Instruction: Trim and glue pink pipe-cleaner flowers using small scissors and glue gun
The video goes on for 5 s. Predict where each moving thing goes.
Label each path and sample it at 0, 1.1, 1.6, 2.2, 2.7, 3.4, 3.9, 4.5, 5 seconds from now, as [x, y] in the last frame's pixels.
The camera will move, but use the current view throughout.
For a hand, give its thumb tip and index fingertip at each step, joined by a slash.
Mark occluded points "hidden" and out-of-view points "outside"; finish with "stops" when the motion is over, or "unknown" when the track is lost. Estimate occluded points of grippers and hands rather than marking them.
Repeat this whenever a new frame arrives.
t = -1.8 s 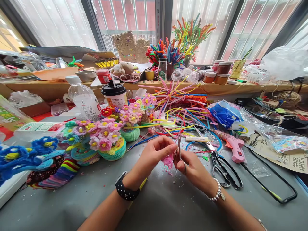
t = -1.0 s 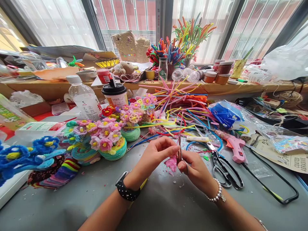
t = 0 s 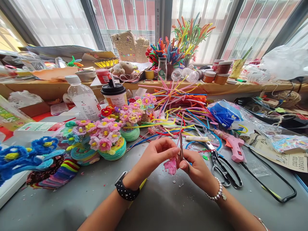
small silver scissors: [181, 149] [187, 144] [189, 145] stops
left hand: [180, 150]/[175, 153] [180, 149]/[178, 156] [180, 148]/[178, 156] [181, 150]/[177, 156] [183, 152]/[179, 157] [183, 153]/[179, 158] [185, 154]/[181, 160] stops
right hand: [181, 165]/[181, 170] [188, 156]/[180, 164] [190, 158]/[179, 162] [186, 158]/[180, 163] [183, 154]/[182, 163] [190, 155]/[183, 161] [187, 154]/[186, 161] [188, 154]/[183, 162] [188, 153]/[187, 162]

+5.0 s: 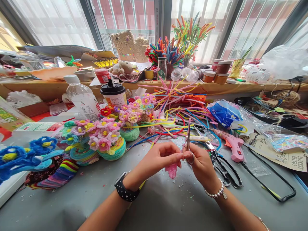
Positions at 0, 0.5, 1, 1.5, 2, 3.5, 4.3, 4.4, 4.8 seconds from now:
pink pipe-cleaner flower: [172, 169] [173, 171] [176, 174] [176, 173] [176, 171] [173, 168] [170, 184] [169, 184] [165, 188]
small silver scissors: [188, 142] [190, 141] [190, 143] [187, 142] [187, 142] [193, 138] [183, 148] stops
left hand: [185, 155]/[180, 160] [185, 157]/[180, 161] [185, 159]/[178, 161] [185, 159]/[177, 161] [185, 157]/[177, 159] [184, 154]/[181, 161] [175, 142]/[175, 143] [176, 144]/[175, 146] [176, 145]/[172, 150]
right hand: [187, 153]/[187, 162] [187, 149]/[188, 160] [189, 153]/[179, 158] [185, 154]/[181, 160] [183, 152]/[190, 163] [186, 144]/[188, 157] [173, 153]/[175, 161] [172, 155]/[174, 164] [177, 154]/[170, 166]

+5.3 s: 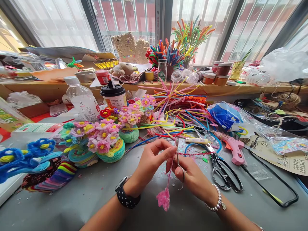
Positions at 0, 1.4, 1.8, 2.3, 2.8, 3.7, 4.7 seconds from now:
pink pipe-cleaner flower: [164, 198] [160, 201] [162, 197] [159, 200] [160, 198] [164, 199] [157, 206]
right hand: [177, 169]/[172, 177] [176, 172]/[179, 179] [172, 166]/[179, 178] [177, 171]/[176, 180] [175, 169]/[177, 178] [174, 169]/[177, 179] [177, 174]/[177, 182]

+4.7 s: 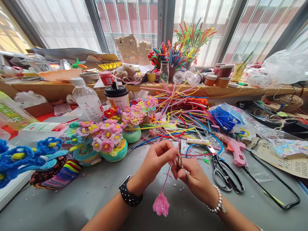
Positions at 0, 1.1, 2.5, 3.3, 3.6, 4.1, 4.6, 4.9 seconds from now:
pink pipe-cleaner flower: [161, 203] [159, 200] [159, 202] [164, 201] [162, 202] [162, 202] [164, 202] [169, 201]
right hand: [180, 174]/[179, 181] [183, 171]/[182, 187] [177, 170]/[180, 186] [174, 167]/[178, 183] [177, 170]/[178, 186] [175, 168]/[175, 184] [174, 167]/[178, 186] [177, 164]/[179, 182]

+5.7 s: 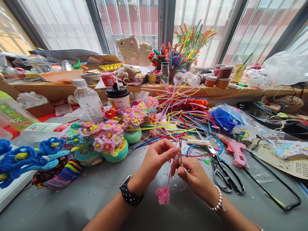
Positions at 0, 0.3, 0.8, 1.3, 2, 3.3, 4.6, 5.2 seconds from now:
pink pipe-cleaner flower: [163, 194] [163, 196] [164, 199] [160, 192] [164, 193] [159, 192] [160, 194] [162, 187]
small silver scissors: [180, 155] [180, 156] [179, 155] [183, 154] [181, 154] [184, 154] [183, 153] [187, 150]
left hand: [180, 150]/[173, 155] [181, 151]/[173, 156] [182, 151]/[175, 157] [181, 151]/[178, 161] [180, 150]/[178, 160] [184, 153]/[180, 162] [184, 154]/[179, 162] [186, 155]/[181, 161]
right hand: [178, 170]/[175, 179] [178, 172]/[177, 180] [175, 166]/[180, 178] [182, 169]/[177, 179] [178, 166]/[175, 178] [186, 166]/[179, 176] [181, 167]/[178, 176] [185, 161]/[180, 172]

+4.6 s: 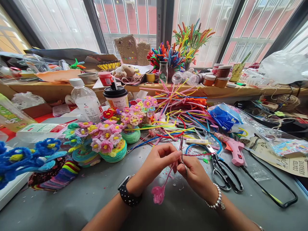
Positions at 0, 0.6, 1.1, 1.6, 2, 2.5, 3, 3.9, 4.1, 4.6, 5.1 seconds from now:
pink pipe-cleaner flower: [158, 194] [161, 187] [161, 184] [161, 183] [163, 176] [179, 176] [182, 163] [171, 145] stops
small silver scissors: [182, 153] [186, 149] [186, 149] [187, 149] [191, 146] [199, 142] [210, 140] [181, 155] [178, 156] stops
left hand: [183, 154]/[177, 162] [184, 155]/[179, 160] [184, 154]/[179, 160] [184, 154]/[180, 161] [185, 154]/[181, 161] [189, 165]/[186, 170] [190, 168]/[188, 166] [172, 142]/[171, 141] [170, 141]/[169, 139] [172, 142]/[173, 141] [170, 141]/[173, 141]
right hand: [179, 167]/[177, 176] [183, 161]/[179, 172] [183, 159]/[179, 171] [186, 158]/[179, 171] [188, 156]/[180, 169] [197, 147]/[188, 160] [211, 144]/[191, 152] [175, 165]/[178, 172] [169, 169]/[177, 170] [169, 166]/[178, 170] [171, 164]/[181, 171]

